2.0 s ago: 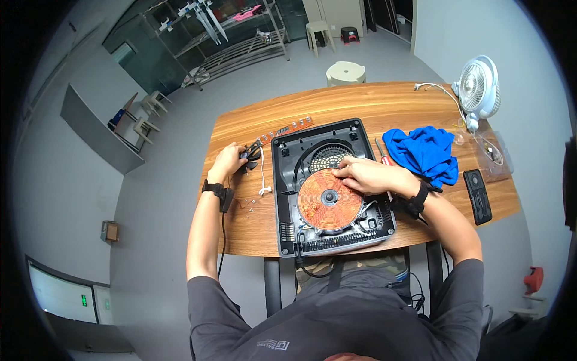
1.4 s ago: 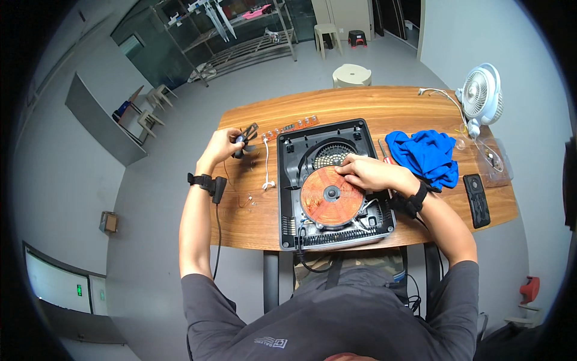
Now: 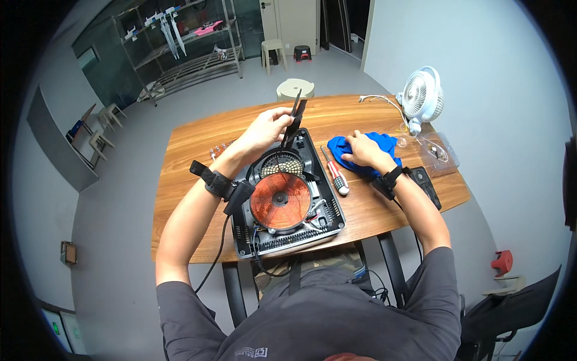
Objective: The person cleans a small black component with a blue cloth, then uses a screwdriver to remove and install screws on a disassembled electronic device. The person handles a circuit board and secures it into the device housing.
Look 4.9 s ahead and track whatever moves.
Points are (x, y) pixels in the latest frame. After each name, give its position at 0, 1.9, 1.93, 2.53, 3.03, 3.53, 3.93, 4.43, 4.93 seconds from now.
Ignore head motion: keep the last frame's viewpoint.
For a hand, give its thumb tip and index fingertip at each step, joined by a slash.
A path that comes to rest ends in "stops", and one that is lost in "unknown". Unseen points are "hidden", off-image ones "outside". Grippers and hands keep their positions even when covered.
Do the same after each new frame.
black cooling fan with bracket: (294, 120) (345, 138) (345, 138) (339, 132) (336, 122) (336, 126) (331, 117) (323, 115) (329, 107)
blue cloth: (362, 153) (359, 152) (359, 152) (355, 157) (354, 156) (356, 159) (355, 151) (347, 157) (350, 155)
left hand: (290, 118)/(298, 115) (341, 128)/(351, 134) (341, 128)/(351, 134) (338, 127)/(349, 127) (333, 119)/(346, 112) (330, 129)/(342, 117) (329, 116)/(334, 106) (326, 110)/(322, 100) (330, 115)/(320, 98)
right hand: (344, 158)/(349, 141) (351, 110)/(347, 109) (353, 109)/(348, 108) (350, 115)/(342, 111) (356, 112)/(345, 107) (351, 118)/(341, 116) (354, 112)/(344, 110) (350, 119)/(336, 121) (361, 113)/(343, 113)

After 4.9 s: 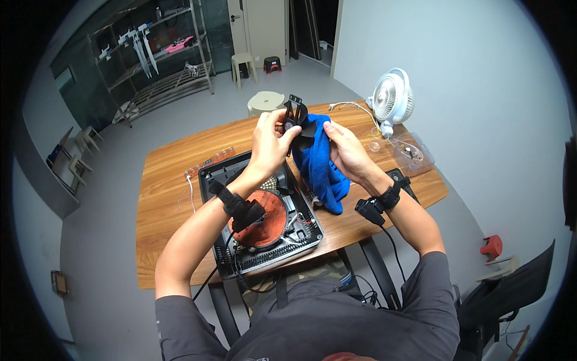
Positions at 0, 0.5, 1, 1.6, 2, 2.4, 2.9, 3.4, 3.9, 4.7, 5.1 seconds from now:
black cooling fan with bracket: (296, 120) (279, 126) (282, 124) (304, 142) (312, 163) (307, 154) (302, 156) (298, 131) (300, 134) (274, 126) (251, 150)
blue cloth: (320, 166) (320, 160) (314, 168) (325, 155) (331, 175) (330, 174) (333, 165) (327, 175) (327, 180) (339, 159) (338, 169)
left hand: (297, 128)/(287, 112) (278, 118)/(273, 116) (283, 119)/(282, 115) (295, 141)/(304, 139) (304, 157)/(313, 162) (291, 136)/(303, 145) (298, 149)/(298, 141) (293, 129)/(294, 120) (295, 130)/(295, 132) (267, 122)/(266, 118) (251, 146)/(256, 127)
right hand: (328, 123)/(311, 124) (333, 118)/(316, 121) (316, 126)/(296, 127) (332, 122)/(319, 109) (326, 146)/(313, 140) (325, 137)/(319, 133) (338, 117)/(329, 116) (322, 132)/(309, 122) (316, 151)/(305, 142) (348, 126)/(342, 120) (349, 152)/(345, 145)

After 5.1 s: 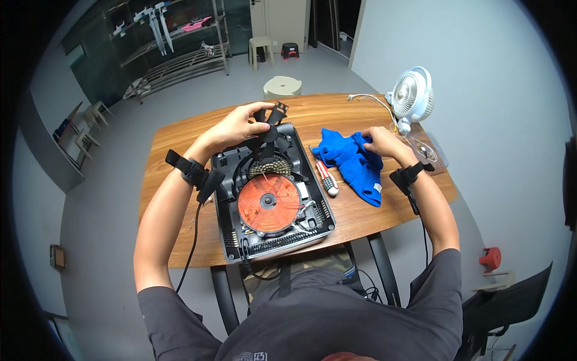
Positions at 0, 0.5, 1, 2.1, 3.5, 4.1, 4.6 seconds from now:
black cooling fan with bracket: (269, 132) (250, 148) (250, 151) (269, 155) (265, 152) (268, 162) (269, 165)
blue cloth: (353, 161) (357, 165) (370, 165) (371, 148) stops
left hand: (270, 128)/(275, 109) (250, 141)/(260, 127) (250, 145)/(259, 133) (261, 149)/(260, 140) (248, 161)/(250, 147) (251, 174)/(251, 164) (250, 176)/(251, 165)
right hand: (366, 145)/(363, 137) (344, 165)/(328, 152) (350, 148)/(339, 134) (293, 154)/(289, 142) (289, 158)/(282, 145) (293, 162)/(284, 152) (295, 165)/(287, 155)

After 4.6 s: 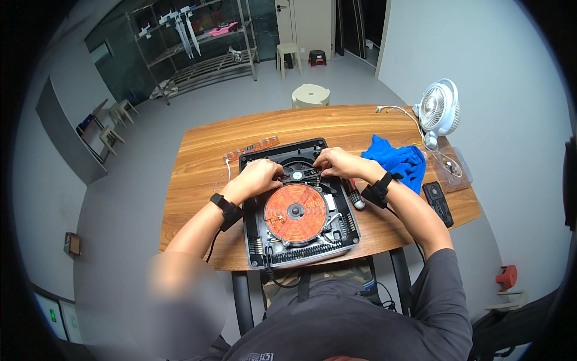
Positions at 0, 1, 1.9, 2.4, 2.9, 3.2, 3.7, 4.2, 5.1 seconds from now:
left hand: (278, 185)/(280, 173) (272, 186)/(275, 176) (261, 181)/(260, 178) (259, 178)/(260, 176) (257, 189)/(256, 188) (255, 197)/(255, 195) stops

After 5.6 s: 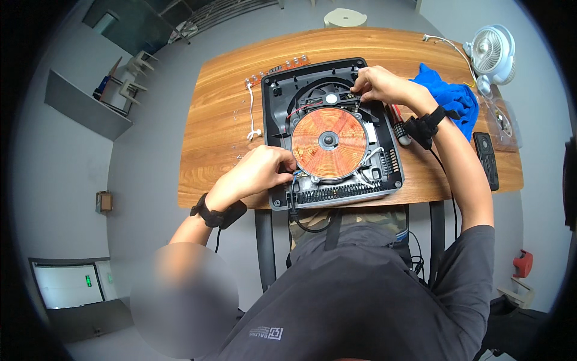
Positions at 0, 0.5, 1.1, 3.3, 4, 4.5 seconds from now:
left hand: (289, 178)/(290, 169) (284, 166)/(283, 162) (290, 159)/(288, 156) (281, 130)/(286, 118) (281, 115)/(299, 107) (238, 131)/(240, 127)

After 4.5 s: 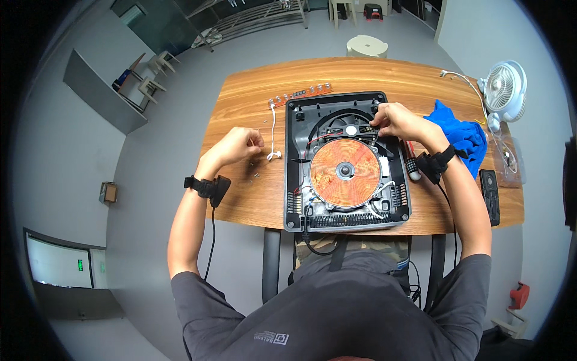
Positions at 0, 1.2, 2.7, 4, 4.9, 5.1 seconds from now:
red and white screwdriver: (410, 157) (410, 157) (407, 149) (371, 150) (368, 155) (372, 152)
small metal screw: hidden hidden hidden (323, 140) (329, 152) (319, 144)
left hand: (259, 149)/(260, 145) (250, 183)/(249, 179) (287, 148)/(288, 141) (314, 142)/(319, 137) (326, 157)/(332, 144) (321, 163)/(330, 132)
right hand: (380, 135)/(373, 124) (379, 134)/(372, 123) (401, 149)/(415, 143) (383, 156)/(375, 139) (382, 162)/(374, 146) (385, 160)/(376, 144)

